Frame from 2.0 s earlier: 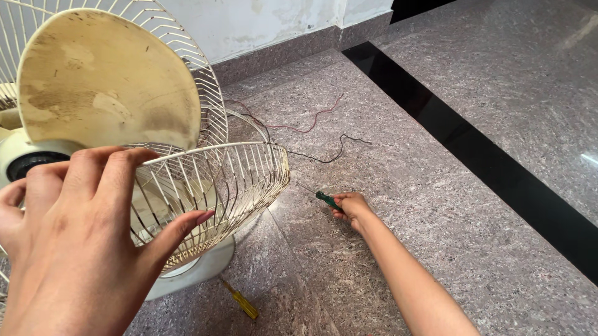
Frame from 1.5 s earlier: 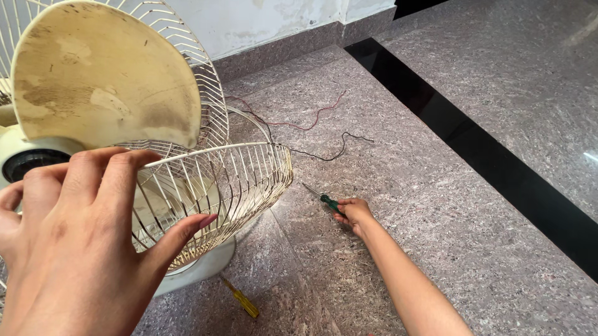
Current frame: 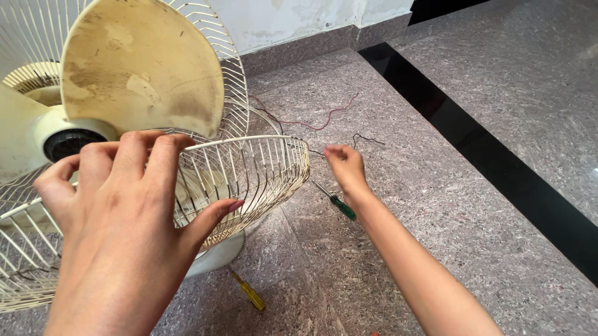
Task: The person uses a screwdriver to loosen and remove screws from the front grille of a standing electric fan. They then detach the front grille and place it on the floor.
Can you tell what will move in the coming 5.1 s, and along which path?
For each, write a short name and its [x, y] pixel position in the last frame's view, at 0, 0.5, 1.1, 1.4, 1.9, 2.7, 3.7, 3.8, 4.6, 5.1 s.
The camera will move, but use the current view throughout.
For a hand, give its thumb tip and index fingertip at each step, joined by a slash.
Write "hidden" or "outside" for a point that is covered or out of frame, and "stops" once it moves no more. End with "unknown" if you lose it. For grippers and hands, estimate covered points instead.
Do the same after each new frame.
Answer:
white wire front fan grille: [168, 215] [150, 224] [141, 229] [142, 232] [157, 229] [156, 241] [181, 243] [188, 241] [274, 216] [315, 199]
left hand: [230, 209]/[178, 141] [241, 208]/[183, 140] [258, 207]/[204, 136] [258, 197]/[200, 147] [97, 214]/[85, 232] outside/[43, 221] outside/[62, 230] [6, 223]/[69, 225] [131, 200]/[173, 246] [184, 181]/[205, 228]
right hand: [326, 154]/[326, 151] [303, 96]/[284, 103] [240, 130]/[261, 160] [252, 126]/[270, 161] [275, 114]/[282, 159] [276, 104]/[293, 159] [301, 97]/[320, 156] [307, 96]/[327, 154] [383, 90]/[390, 152] [410, 90]/[415, 149]

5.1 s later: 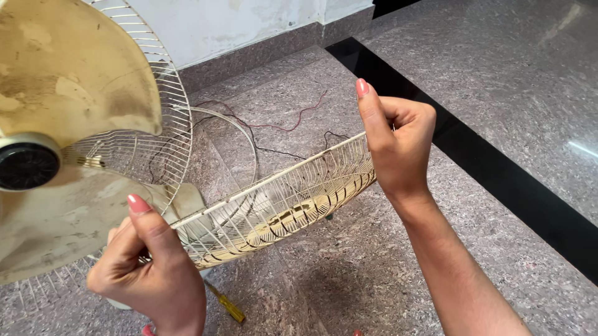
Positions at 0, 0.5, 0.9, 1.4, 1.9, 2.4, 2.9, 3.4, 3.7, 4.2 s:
white wire front fan grille: [278, 207] [312, 188] [321, 186] [328, 185] [325, 181] [331, 180] [339, 177] [351, 179] [354, 180] [356, 182]
left hand: [137, 203]/[167, 249] [207, 170]/[224, 207] [237, 160]/[244, 197] [252, 154]/[257, 191] [281, 167]/[281, 198] [310, 200]/[299, 222] [333, 219]/[315, 234] [345, 246]/[325, 239] [345, 249]/[329, 244] [343, 256]/[332, 251]
right hand: [364, 87]/[376, 145] [404, 93]/[406, 145] [411, 108]/[412, 154] [417, 111]/[417, 154] [424, 129]/[424, 167] [423, 157]/[419, 188] [429, 178]/[418, 202] [433, 194]/[425, 214] [432, 202]/[427, 221] [425, 214]/[421, 232]

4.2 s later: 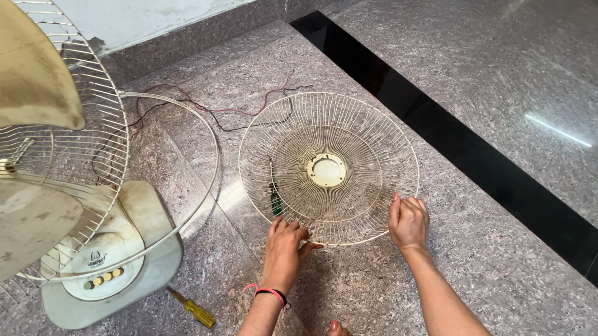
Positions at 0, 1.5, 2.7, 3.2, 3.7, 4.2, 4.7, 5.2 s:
left hand: [318, 246]/[306, 242] [309, 240]/[308, 236] [311, 242]/[296, 211] [303, 232]/[286, 206] [274, 223]/[252, 197] [235, 221]/[208, 199] [215, 234]/[191, 215] [202, 241]/[195, 225]
right hand: [396, 196]/[394, 215] [390, 200]/[392, 218] [362, 196]/[370, 197] [338, 179]/[347, 168] [296, 171]/[306, 149] [258, 179]/[261, 151] [242, 202]/[241, 172] [232, 215]/[233, 185]

